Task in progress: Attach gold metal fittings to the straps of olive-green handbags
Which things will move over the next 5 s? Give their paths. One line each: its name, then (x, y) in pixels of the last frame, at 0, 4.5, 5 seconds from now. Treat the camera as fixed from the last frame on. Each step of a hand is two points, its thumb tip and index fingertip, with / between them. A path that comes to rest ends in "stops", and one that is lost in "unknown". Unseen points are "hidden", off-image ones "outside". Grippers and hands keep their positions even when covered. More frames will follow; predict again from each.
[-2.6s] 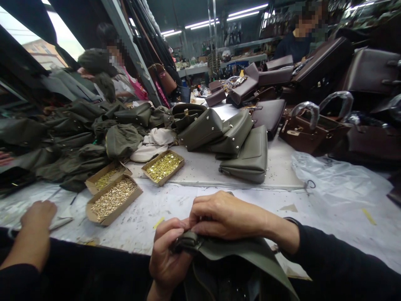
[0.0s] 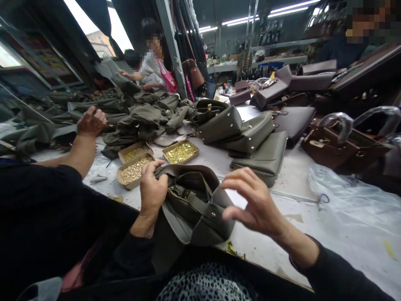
left hand: (163, 173)/(165, 162) (220, 161)/(220, 147) (228, 165)/(222, 147)
right hand: (222, 214)/(221, 186) (226, 181)/(222, 171) (228, 181)/(234, 165)

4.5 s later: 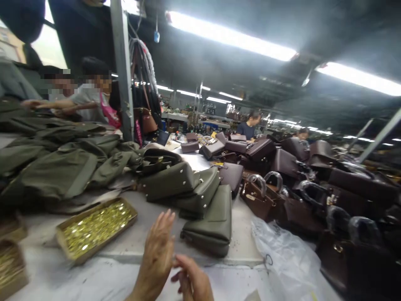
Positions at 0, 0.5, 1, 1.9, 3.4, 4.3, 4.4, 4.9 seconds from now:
left hand: (172, 241)/(173, 220) (182, 243)/(175, 217) (177, 240)/(176, 236) (171, 245)/(175, 226) (131, 228)/(168, 214) (164, 236)/(169, 235) (164, 235)/(167, 228) (160, 233)/(167, 225)
right hand: (180, 280)/(174, 261) (182, 277)/(190, 244) (184, 273)/(188, 248) (183, 280)/(181, 261) (181, 285)/(178, 270) (180, 286)/(174, 280) stops

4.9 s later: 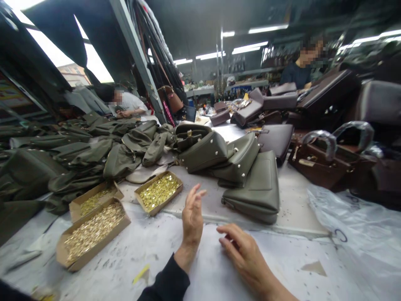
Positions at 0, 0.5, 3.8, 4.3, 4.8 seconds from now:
olive-green zippered inner pouch: hidden hidden (128, 159) (141, 160) (106, 105)
left hand: (197, 198)/(203, 192) (189, 197)/(189, 190) unknown
right hand: (222, 242)/(216, 235) (224, 189)/(229, 170) (128, 167)/(127, 164) (151, 152)/(147, 154) (121, 75)/(131, 74)

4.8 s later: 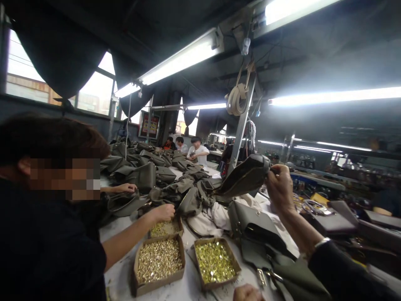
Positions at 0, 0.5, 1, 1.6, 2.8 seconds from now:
olive-green zippered inner pouch: (243, 177) (311, 220) (380, 253) outside outside
left hand: (236, 260)/(236, 258) (258, 285)/outside (265, 290)/(268, 300) (254, 272)/(259, 280) outside
right hand: (266, 171)/(268, 170) (340, 202)/(357, 211) outside (348, 283)/(342, 275) outside/(320, 286)

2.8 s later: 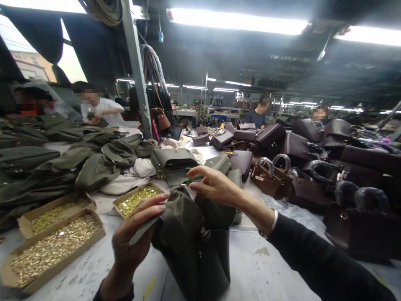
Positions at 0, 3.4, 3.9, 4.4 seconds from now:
olive-green handbag with gold clasp: (200, 259) hidden hidden (190, 258)
small gold metal fitting: hidden hidden (30, 232) (123, 185)
left hand: (160, 219)/(164, 210) outside outside (180, 211)/(180, 208)
right hand: (190, 186)/(188, 178) (46, 237)/(54, 230) (34, 232)/(33, 234) (122, 183)/(126, 183)

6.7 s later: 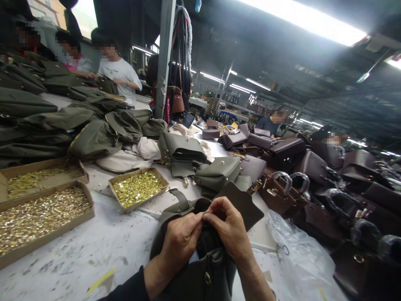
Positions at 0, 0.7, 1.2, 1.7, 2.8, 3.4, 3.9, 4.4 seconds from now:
olive-green handbag with gold clasp: (202, 268) (209, 274) (210, 281) (210, 274) (205, 275) (198, 271) stops
olive-green zippered inner pouch: (207, 239) (193, 235) (193, 242) (199, 231) (189, 238) (183, 232) (182, 234) (182, 237)
left hand: (201, 222)/(206, 219) (181, 220)/(191, 216) (178, 227)/(186, 211) (190, 210)/(188, 206) (202, 201)/(198, 202) (200, 201)/(192, 204) unknown
right hand: (205, 215)/(207, 212) (211, 210)/(209, 213) (218, 214)/(215, 216) (226, 209)/(224, 211) (207, 213)/(204, 215) (199, 213)/(196, 217) unknown

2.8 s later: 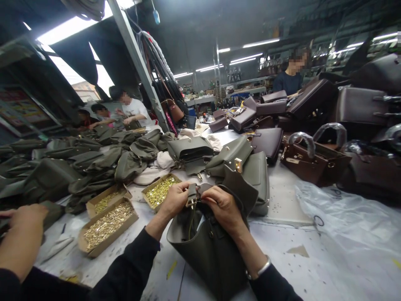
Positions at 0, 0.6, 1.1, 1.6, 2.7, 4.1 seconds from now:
olive-green zippered inner pouch: (191, 222) (188, 218) (188, 220) (188, 222) (189, 224) (190, 230)

